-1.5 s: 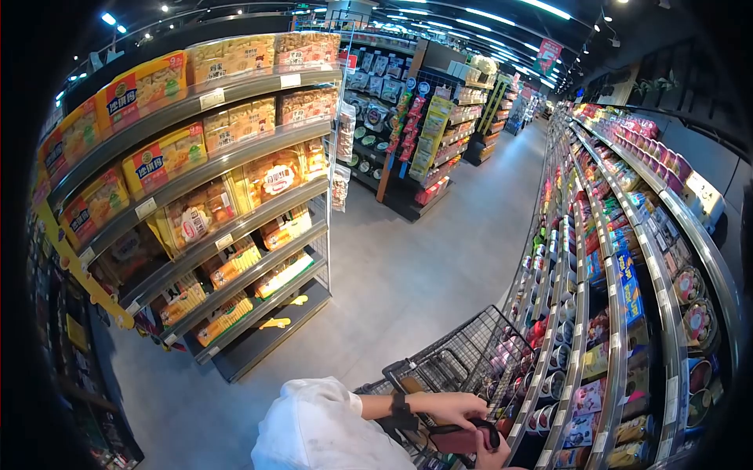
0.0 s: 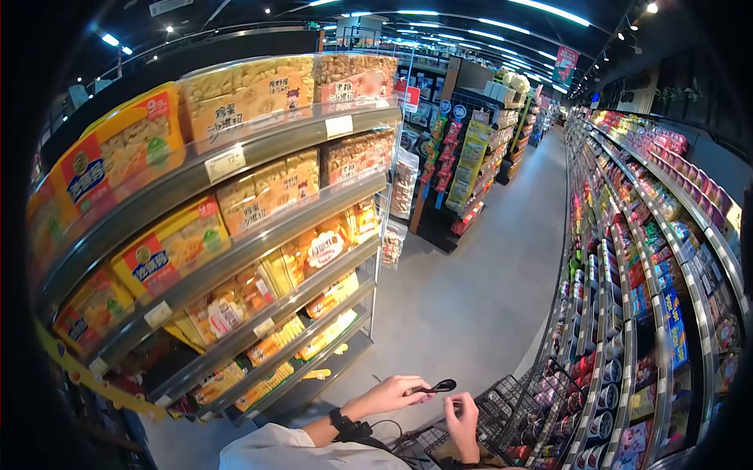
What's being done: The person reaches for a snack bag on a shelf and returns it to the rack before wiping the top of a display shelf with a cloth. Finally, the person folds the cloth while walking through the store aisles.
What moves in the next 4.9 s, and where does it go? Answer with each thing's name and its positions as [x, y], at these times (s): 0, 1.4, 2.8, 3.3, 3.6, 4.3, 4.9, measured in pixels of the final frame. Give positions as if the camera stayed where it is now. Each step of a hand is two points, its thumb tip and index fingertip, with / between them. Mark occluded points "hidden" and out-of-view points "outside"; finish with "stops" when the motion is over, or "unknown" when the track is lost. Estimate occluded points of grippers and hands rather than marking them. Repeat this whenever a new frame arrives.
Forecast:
gray and pink cleaning cloth: [438, 388] [486, 213] [459, 132] [462, 129] [462, 133] [461, 138] [467, 128]
left hand: [427, 396]/[432, 389] [489, 206]/[489, 206] [458, 130]/[459, 127] [458, 125]/[460, 124] [462, 125]/[461, 126] [466, 138]/[468, 145] [465, 121]/[468, 124]
right hand: [447, 400]/[449, 402] [488, 208]/[491, 210] [460, 130]/[462, 128] [459, 128]/[462, 126] [469, 133]/[469, 134] [464, 130]/[467, 131] [470, 128]/[473, 129]

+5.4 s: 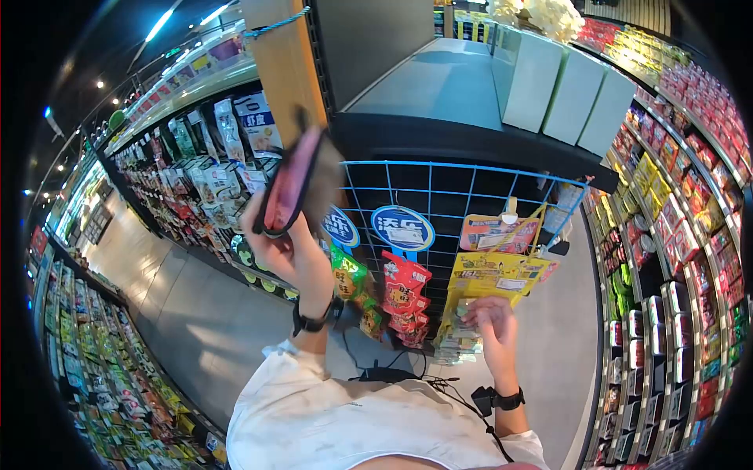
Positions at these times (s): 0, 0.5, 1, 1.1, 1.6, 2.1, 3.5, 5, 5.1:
gray and pink cleaning cloth: [299, 179] [463, 103] [401, 93] [439, 93] [439, 95] [424, 89] [442, 83] [452, 79] [451, 82]
left hand: [295, 206]/[269, 190] [462, 115]/[445, 113] [401, 97]/[387, 109] [434, 96]/[420, 104] [440, 99]/[423, 99] [340, 124]/[271, 99] [329, 143]/[279, 102] stops
right hand: [478, 314]/[479, 304] [473, 320]/[469, 315] [467, 319]/[461, 317] [472, 323]/[465, 323] [493, 330]/[485, 333] [510, 307]/[507, 304] [400, 65]/[413, 75] [403, 66]/[430, 74] [399, 66]/[429, 77]

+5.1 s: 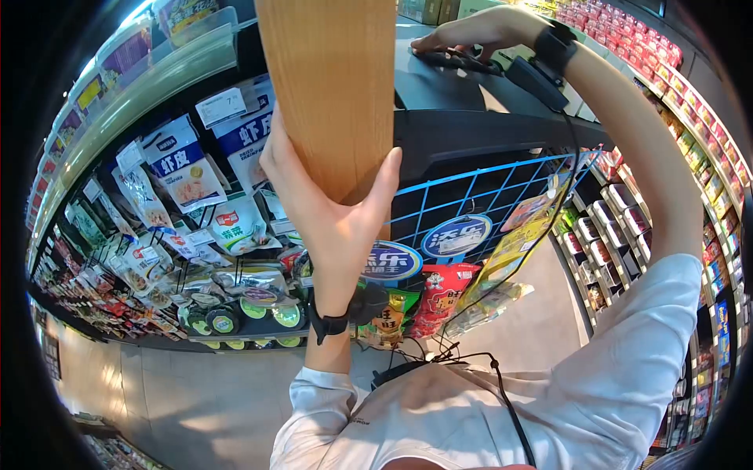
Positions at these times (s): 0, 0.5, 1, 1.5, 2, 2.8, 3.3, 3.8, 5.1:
gray and pink cleaning cloth: [454, 60] [490, 85] [426, 63] [426, 45] [456, 55] [443, 59] [433, 68] [513, 106] [620, 352]
left hand: [390, 156]/[285, 104] [390, 155]/[287, 109] [390, 155]/[288, 106] [388, 158]/[283, 106] [389, 157]/[290, 108] [393, 156]/[290, 108] [391, 157]/[286, 108] [386, 160]/[285, 105] [618, 359]/[624, 333]
right hand: [415, 44]/[431, 55] [523, 112]/[502, 102] [384, 54]/[389, 65] [385, 34]/[404, 42] [428, 36]/[429, 44] [437, 52]/[424, 49] [462, 94]/[428, 76] [555, 136]/[508, 103] [618, 354]/[620, 337]

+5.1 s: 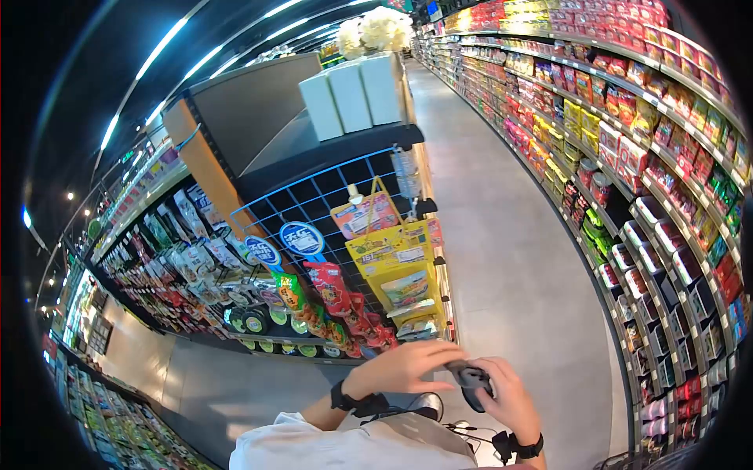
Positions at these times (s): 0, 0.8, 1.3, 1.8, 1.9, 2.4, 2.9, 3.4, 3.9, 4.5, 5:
gray and pink cleaning cloth: [472, 383] [577, 289] [593, 208] [525, 146] [520, 138] [501, 116] [467, 100] [420, 100] [369, 96] [342, 68] [351, 72]
left hand: [452, 388]/[468, 354] [574, 270]/[582, 262] [587, 189]/[588, 185] [520, 143]/[519, 139] [516, 135]/[515, 132] [498, 113]/[496, 113] [465, 97]/[462, 96] [418, 91]/[417, 88] [401, 75]/[405, 66] [401, 77]/[404, 70] [408, 78]/[415, 78]
right hand: [480, 388]/[476, 363] [582, 298]/[589, 273] [611, 223]/[608, 213] [542, 152]/[535, 140] [532, 144]/[523, 131] [504, 118]/[500, 116] [467, 103]/[461, 102] [420, 99]/[415, 99] [369, 93]/[364, 94] [341, 70]/[341, 64] [353, 74]/[352, 73]

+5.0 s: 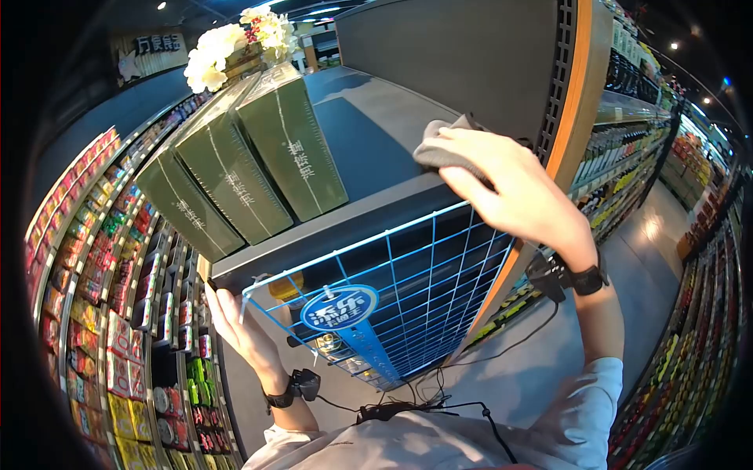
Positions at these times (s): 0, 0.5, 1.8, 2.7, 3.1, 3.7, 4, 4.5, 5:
gray and pink cleaning cloth: [447, 147] [385, 160] [369, 176] [421, 104] [407, 105] [406, 121] [420, 103] [398, 120] [368, 144]
left hand: [224, 297]/[210, 276] [199, 282]/[205, 250] [199, 301]/[200, 264] [205, 294]/[209, 259] [209, 284]/[204, 250] [206, 293]/[211, 256] [208, 286]/[212, 250] [204, 282]/[205, 247] [196, 308]/[186, 280]
right hand: [450, 171]/[436, 150] [399, 175]/[403, 155] [405, 211]/[381, 198] [375, 105]/[399, 89] [364, 106]/[380, 102] [406, 144]/[399, 121] [376, 101]/[402, 92] [348, 101]/[366, 100] [384, 158]/[374, 140]

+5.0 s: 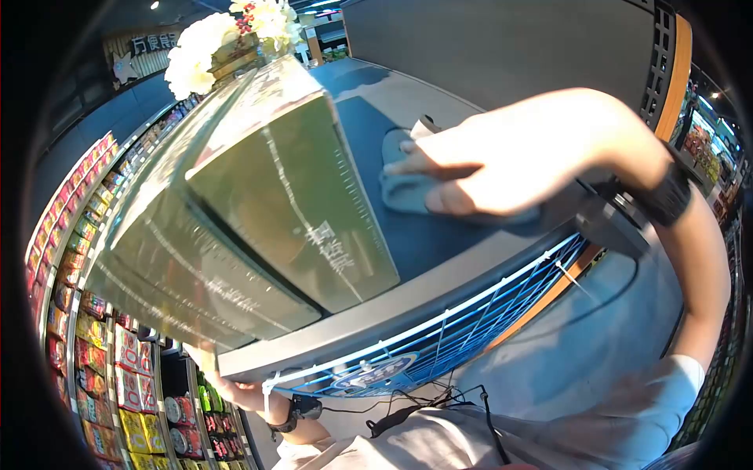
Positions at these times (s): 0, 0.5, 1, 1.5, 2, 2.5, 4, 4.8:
gray and pink cleaning cloth: [412, 176] [423, 131] [418, 104] [520, 159] [478, 157] [576, 352] [264, 421] [180, 329]
left hand: [206, 375]/[189, 336] [224, 376]/[210, 340] [215, 363]/[211, 320] [214, 369]/[206, 297] [217, 317]/[212, 278] [245, 434]/[240, 405] [247, 409]/[247, 406] [174, 329]/[173, 327]
right hand: [441, 204]/[416, 166] [360, 130]/[385, 120] [372, 104]/[399, 97] [522, 195]/[518, 151] [475, 186]/[460, 151] [588, 364]/[586, 342] [259, 432]/[271, 413] [185, 330]/[186, 325]

